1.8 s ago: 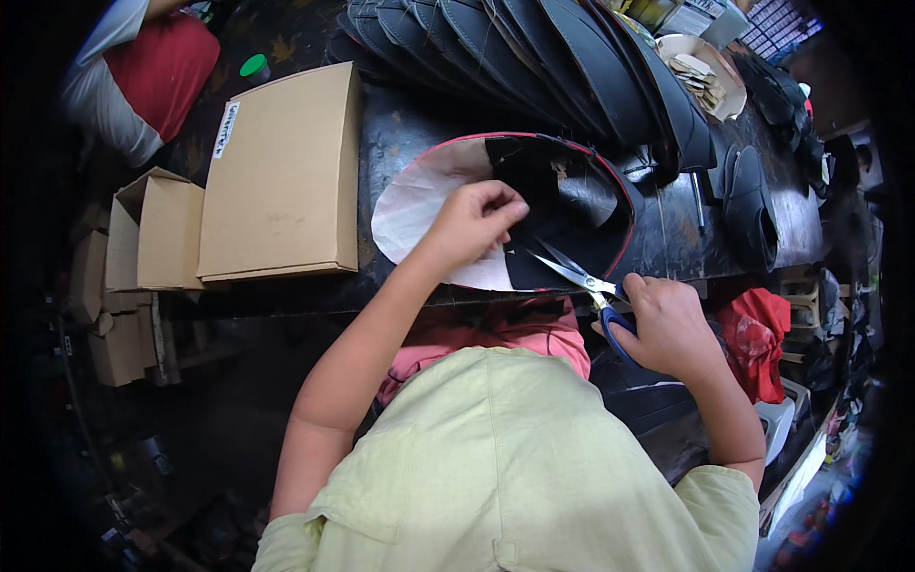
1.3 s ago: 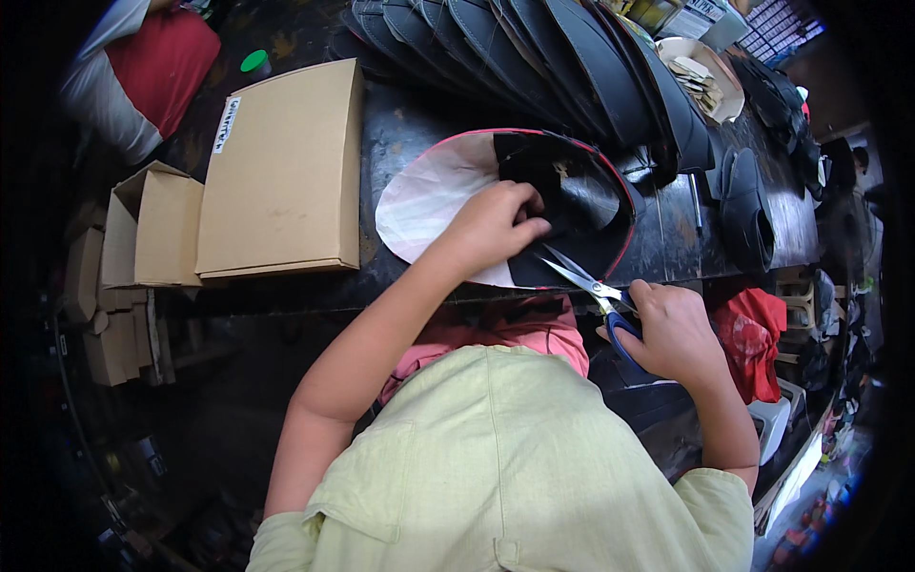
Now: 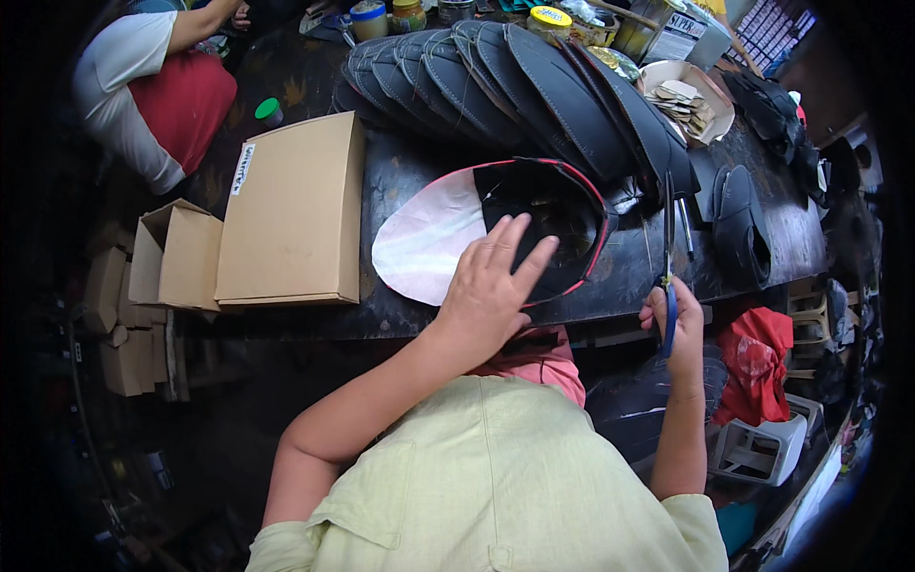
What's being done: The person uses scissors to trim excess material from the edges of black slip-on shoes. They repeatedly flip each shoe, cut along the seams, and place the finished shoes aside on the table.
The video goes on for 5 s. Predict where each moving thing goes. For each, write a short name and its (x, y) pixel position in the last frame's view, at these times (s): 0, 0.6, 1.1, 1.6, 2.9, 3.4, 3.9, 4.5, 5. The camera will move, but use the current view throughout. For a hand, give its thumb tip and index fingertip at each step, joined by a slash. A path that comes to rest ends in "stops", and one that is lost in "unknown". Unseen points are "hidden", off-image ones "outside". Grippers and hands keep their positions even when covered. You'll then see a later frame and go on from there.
blue-handled scissors: (668, 279) (593, 341) (629, 391) (640, 378) (593, 331) (611, 327) (607, 264) (604, 260) (602, 256)
black slip-on shoe upper: (493, 232) (492, 296) (524, 317) (524, 317) (543, 335) (537, 331) (503, 281) (697, 269) (780, 210)
left hand: (522, 302)/(551, 244) (434, 246)/(443, 208) (533, 328)/(501, 265) (527, 307)/(494, 256) (547, 317)/(521, 270) (539, 311)/(511, 264) (496, 250)/(469, 229) (543, 259)/(546, 234) outside
right hand: (648, 288)/(650, 303) (568, 353)/(563, 352) (592, 414)/(570, 376) (604, 394)/(586, 358) (601, 369)/(573, 340) (626, 356)/(619, 341) (629, 271)/(629, 240) (762, 347)/(779, 323) (826, 309)/(826, 304)

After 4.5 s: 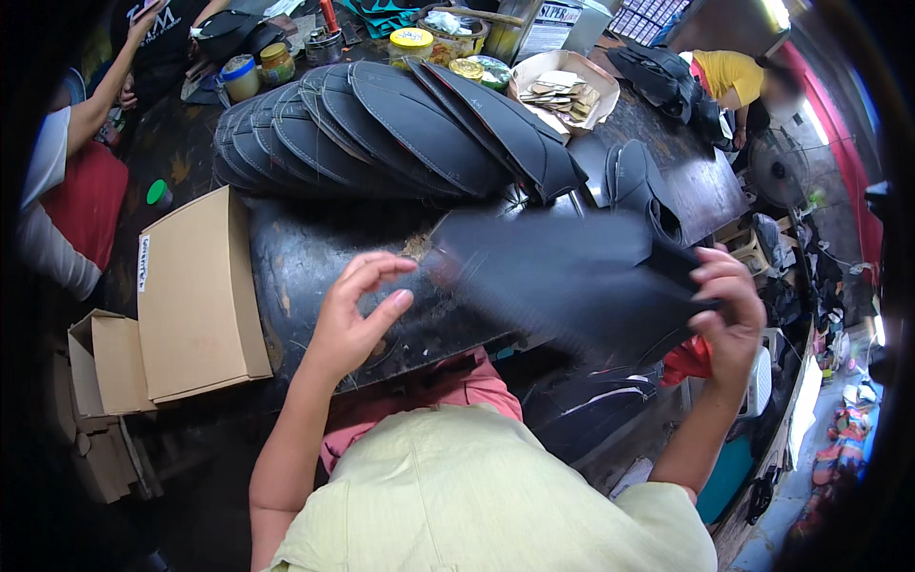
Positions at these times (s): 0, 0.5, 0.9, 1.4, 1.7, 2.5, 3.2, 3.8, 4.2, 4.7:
blue-handled scissors: (497, 277) (493, 273) (493, 273) (493, 273) (493, 273) (493, 273) (506, 278) (587, 280) (432, 202) (518, 180)
black slip-on shoe upper: (579, 279) (679, 180) (651, 205) (650, 199) (646, 212) stops
black slip-on shoe upper: (518, 132) (518, 132) (518, 132) (518, 132) (518, 132) (440, 109) (397, 302) (424, 281) (419, 286) (465, 279)
left hand: (424, 301)/(424, 272) outside outside (354, 313)/(340, 283) (354, 312)/(341, 282) (304, 293)/(305, 266) (288, 337)/(290, 313) (367, 364)/(318, 326) (365, 358)/(320, 319) (390, 334)/(401, 325)
right hand: (682, 326)/(697, 296) (753, 258)/(751, 252) (685, 223)/(695, 223) (656, 241)/(670, 234) (599, 132)/(610, 124) (629, 130)/(643, 119) (521, 299)/(522, 273) (566, 329)/(567, 311) (453, 251)/(451, 217) (518, 233)/(515, 208)

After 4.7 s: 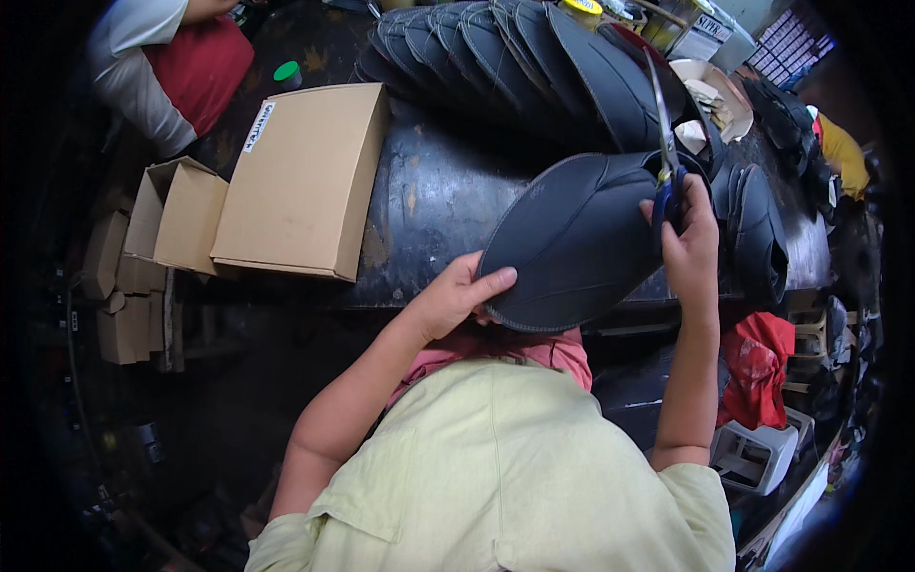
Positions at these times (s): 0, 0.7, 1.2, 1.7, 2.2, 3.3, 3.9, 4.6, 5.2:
blue-handled scissors: (669, 160) (706, 161) (668, 175) (558, 341) (534, 332) (672, 319) (664, 241) (646, 200) (599, 248)
black slip-on shoe upper: (586, 240) (594, 215) (588, 232) (590, 238) (590, 238) (590, 238) (549, 236) (522, 242) (506, 226)
left hand: (514, 262)/(522, 260) (440, 230)/(421, 202) (464, 255)/(460, 280) (460, 256)/(456, 271) (441, 271)/(433, 266) (607, 202)/(611, 186) (499, 115)/(544, 125) (436, 170)/(456, 179) (425, 158)/(455, 157)
right hand: (659, 208)/(662, 184) (669, 188)/(685, 176) (653, 216)/(663, 195) (564, 371)/(572, 381) (531, 357)/(547, 373) (658, 354)/(666, 350) (623, 268)/(625, 246) (602, 234)/(605, 221) (619, 288)/(641, 249)

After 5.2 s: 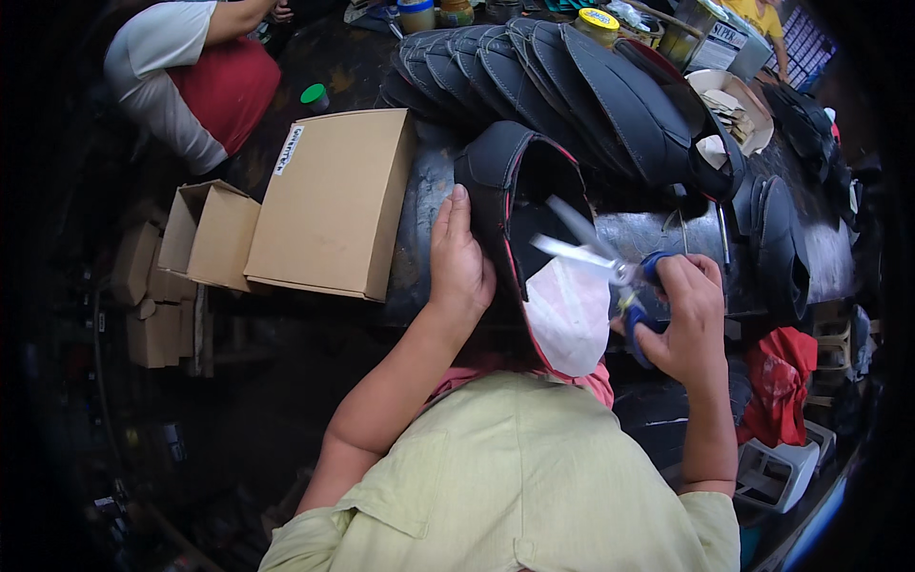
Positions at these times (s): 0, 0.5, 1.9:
blue-handled scissors: (619, 270) (648, 250) (620, 345)
black slip-on shoe upper: (532, 246) (530, 239) (525, 285)
left hand: (451, 184)/(479, 182) (440, 189)/(467, 177) (478, 233)/(478, 191)
right hand: (638, 310)/(659, 272) (657, 295)/(675, 273) (614, 382)/(624, 376)

